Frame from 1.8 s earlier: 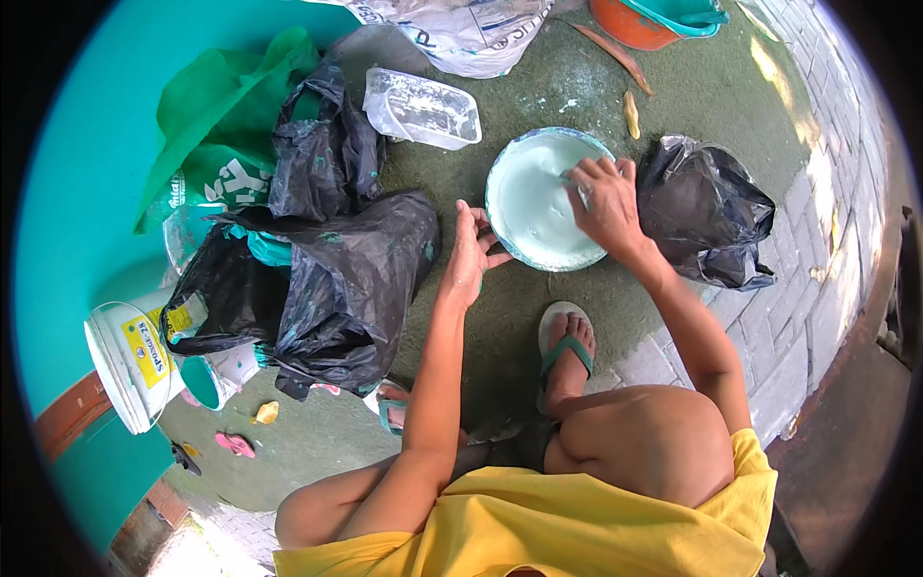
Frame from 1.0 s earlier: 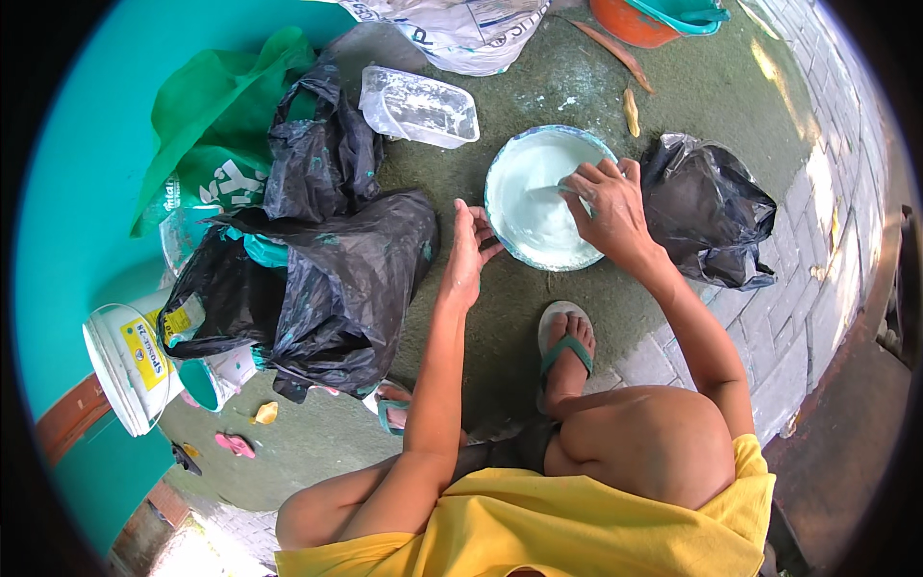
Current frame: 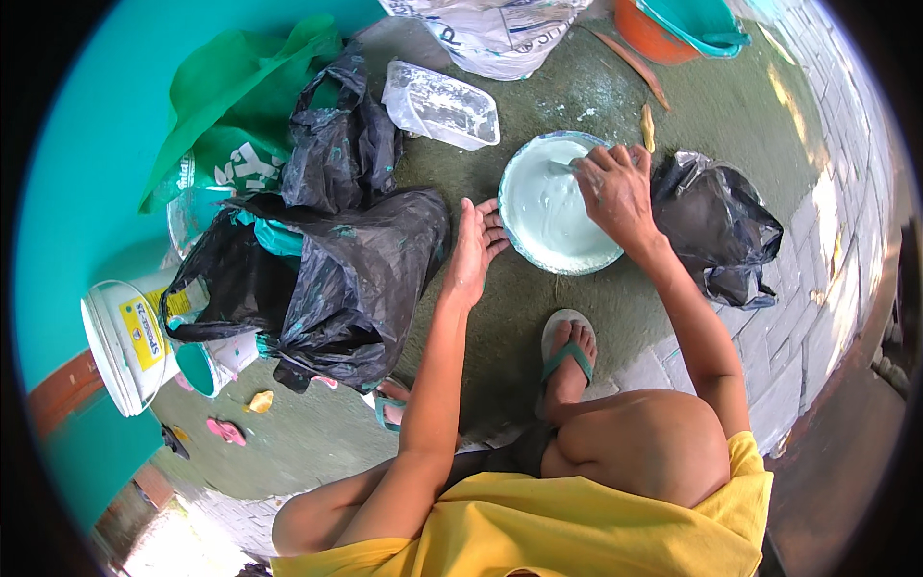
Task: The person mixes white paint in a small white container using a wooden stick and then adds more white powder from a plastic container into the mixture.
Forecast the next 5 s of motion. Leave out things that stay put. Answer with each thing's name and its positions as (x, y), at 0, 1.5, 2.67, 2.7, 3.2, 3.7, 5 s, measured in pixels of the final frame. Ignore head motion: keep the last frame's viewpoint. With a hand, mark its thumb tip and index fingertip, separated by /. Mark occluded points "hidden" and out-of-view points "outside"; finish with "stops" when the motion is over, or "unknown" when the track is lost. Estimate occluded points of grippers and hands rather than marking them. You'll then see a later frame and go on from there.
paint-covered stirring stick: (564, 169) (565, 224) (570, 233) (560, 236) (567, 205) (597, 219) (552, 183)
left hand: (464, 199)/(503, 206) (477, 218)/(510, 224) (475, 223)/(515, 233) (476, 223)/(516, 233) (474, 222)/(512, 233) (481, 219)/(510, 238) (475, 218)/(504, 233)
right hand: (582, 178)/(577, 174) (582, 229)/(579, 222) (581, 247)/(574, 239) (576, 247)/(568, 240) (581, 211)/(575, 206) (593, 227)/(594, 219) (572, 188)/(558, 182)

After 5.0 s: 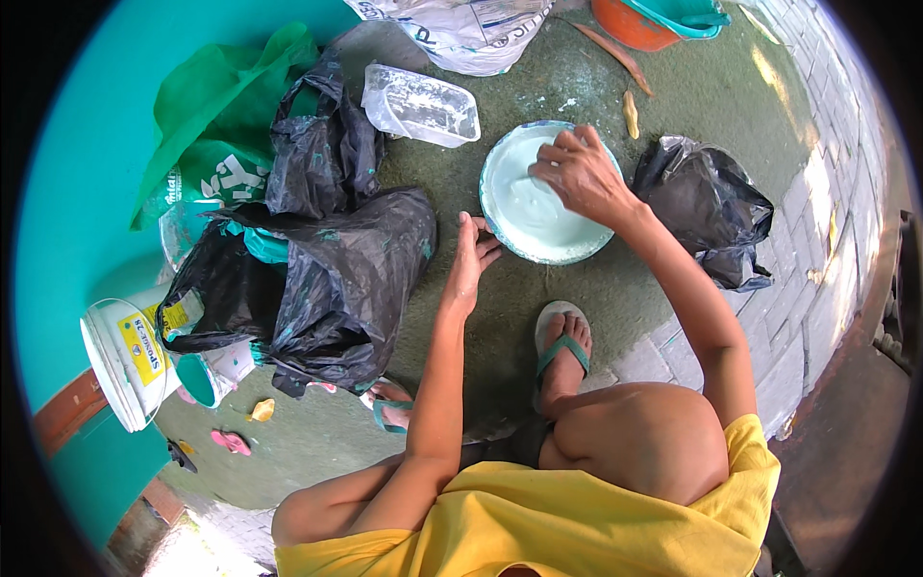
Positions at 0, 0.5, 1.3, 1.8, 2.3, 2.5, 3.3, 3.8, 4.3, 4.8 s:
paint-covered stirring stick: (537, 176) (573, 204) (585, 201) (567, 162) (582, 198) (541, 213) (540, 222) (541, 189) (578, 195) (558, 171)
right hand: (557, 179)/(543, 175) (579, 216)/(581, 208) (591, 208)/(586, 203) (579, 174)/(576, 166) (584, 206)/(583, 198) (546, 216)/(542, 209) (554, 228)/(549, 219) (555, 196)/(553, 189) (580, 204)/(579, 194) (569, 182)/(562, 176)

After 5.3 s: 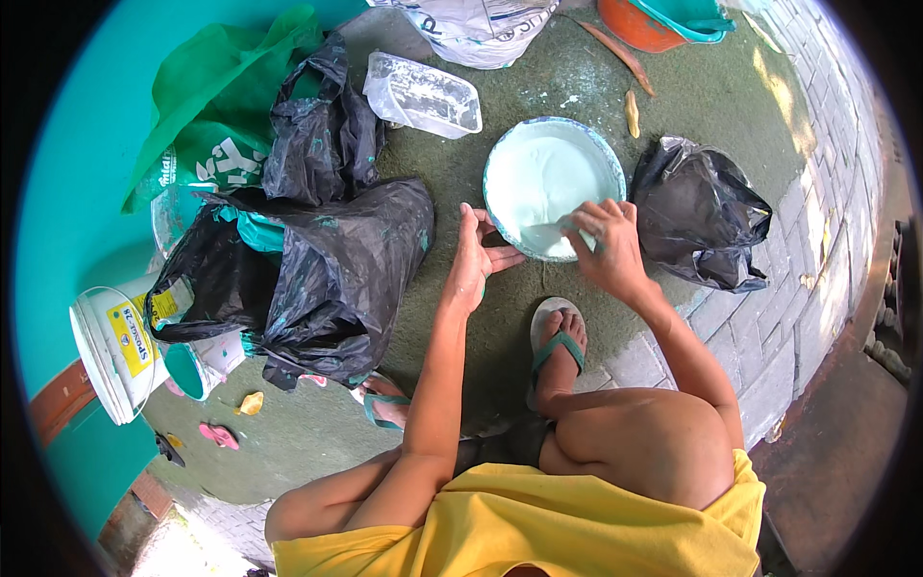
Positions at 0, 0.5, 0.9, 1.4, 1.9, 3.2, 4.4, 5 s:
paint-covered stirring stick: (555, 229) (547, 168) (579, 219) (581, 158) (585, 157) (567, 156) (604, 193) (604, 193)
clear rectangular plastic container: (423, 95) (423, 95) (423, 95) (423, 95) (423, 95) (423, 95) (440, 113) (640, 0)
left hand: (461, 206)/(497, 220) (460, 205)/(497, 223) (460, 208)/(491, 223) (474, 217)/(513, 237) (384, 562)/outside outside (400, 168)/(412, 179) unknown
right hand: (571, 234)/(568, 224) (557, 179)/(546, 173) (595, 228)/(589, 225) (588, 165)/(583, 161) (588, 163)/(586, 152) (569, 158)/(572, 148) (528, 101)/(544, 38) unknown

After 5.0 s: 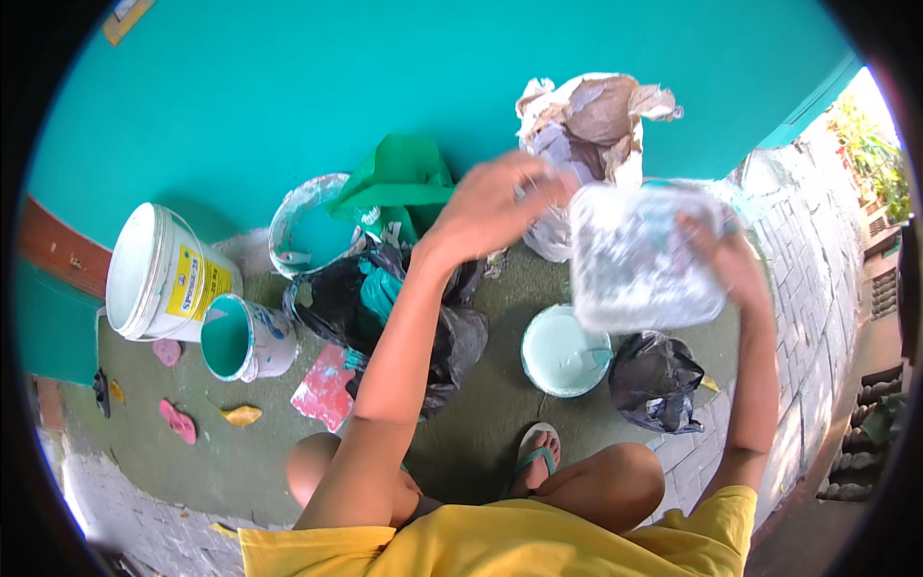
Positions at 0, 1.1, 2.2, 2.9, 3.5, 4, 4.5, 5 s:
clear rectangular plastic container: (648, 258) hidden (626, 163) (710, 320) (645, 358) (646, 368) (648, 362) (626, 349)
left hand: (564, 188)/(554, 182) (572, 209)/(564, 159) (561, 195)/(538, 158) (499, 166)/(490, 139) unknown
right hand: (681, 217)/(691, 211) (602, 197)/(601, 192) (646, 168)/(658, 137) (726, 336)/(726, 322) (665, 365)/(675, 338) (672, 373)/(680, 348) (672, 369)/(681, 342) (648, 355)/(656, 326)

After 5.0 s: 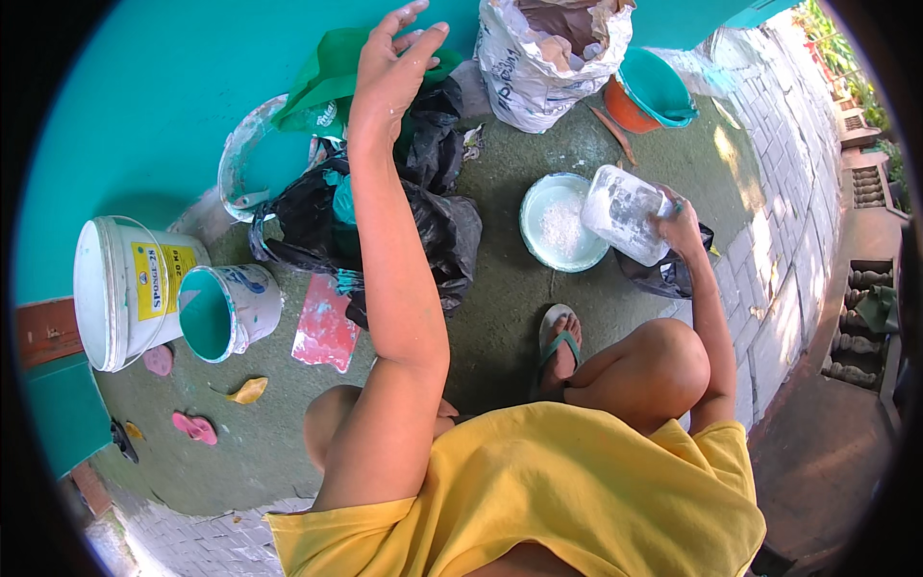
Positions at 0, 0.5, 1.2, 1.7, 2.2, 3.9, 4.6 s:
paint-covered stirring stick: (601, 224) (601, 224) (601, 224) (601, 224) (606, 223) (595, 213) (574, 213)
clear rectangular plastic container: (627, 213) (646, 224) (602, 147) stops
left hand: (445, 24)/(427, 5) (445, 26)/(425, 7) (492, 110)/(479, 83) (508, 226)/(489, 221) (503, 237)/(507, 239) (515, 237)/(519, 238) (517, 235)/(521, 237)
right hand: (650, 219)/(651, 189) (669, 228)/(674, 198) (608, 154)/(612, 147) (597, 218)/(609, 207) (603, 232)/(613, 224) (595, 219)/(597, 216) (570, 221)/(569, 217)

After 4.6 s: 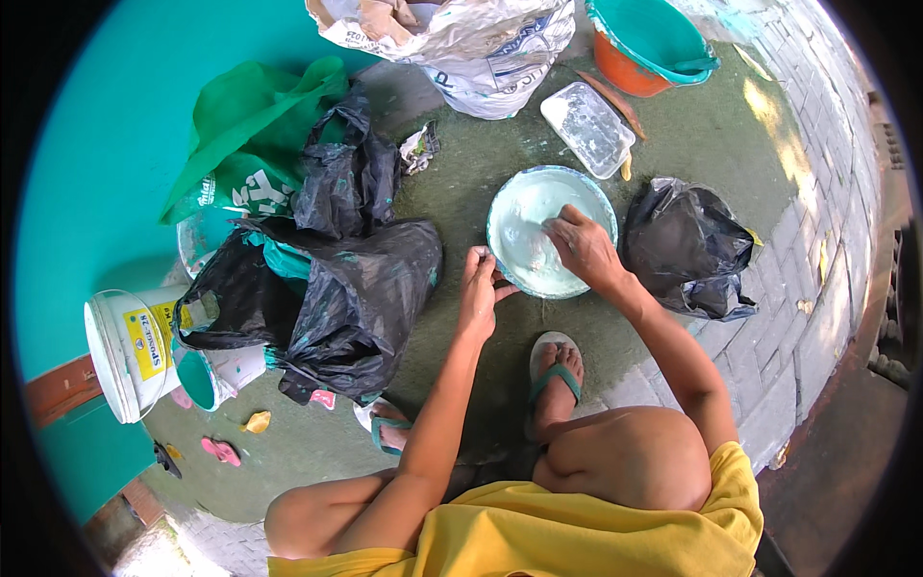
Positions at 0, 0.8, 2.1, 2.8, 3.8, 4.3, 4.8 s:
paint-covered stirring stick: (551, 228) (590, 213) (552, 231) (549, 206) (564, 198) (567, 228) (559, 213)
right hand: (554, 233)/(552, 228) (596, 222)/(596, 218) (558, 238)/(561, 236) (551, 229)/(549, 222) (559, 210)/(561, 209) (563, 228)/(565, 226) (562, 218)/(561, 214)

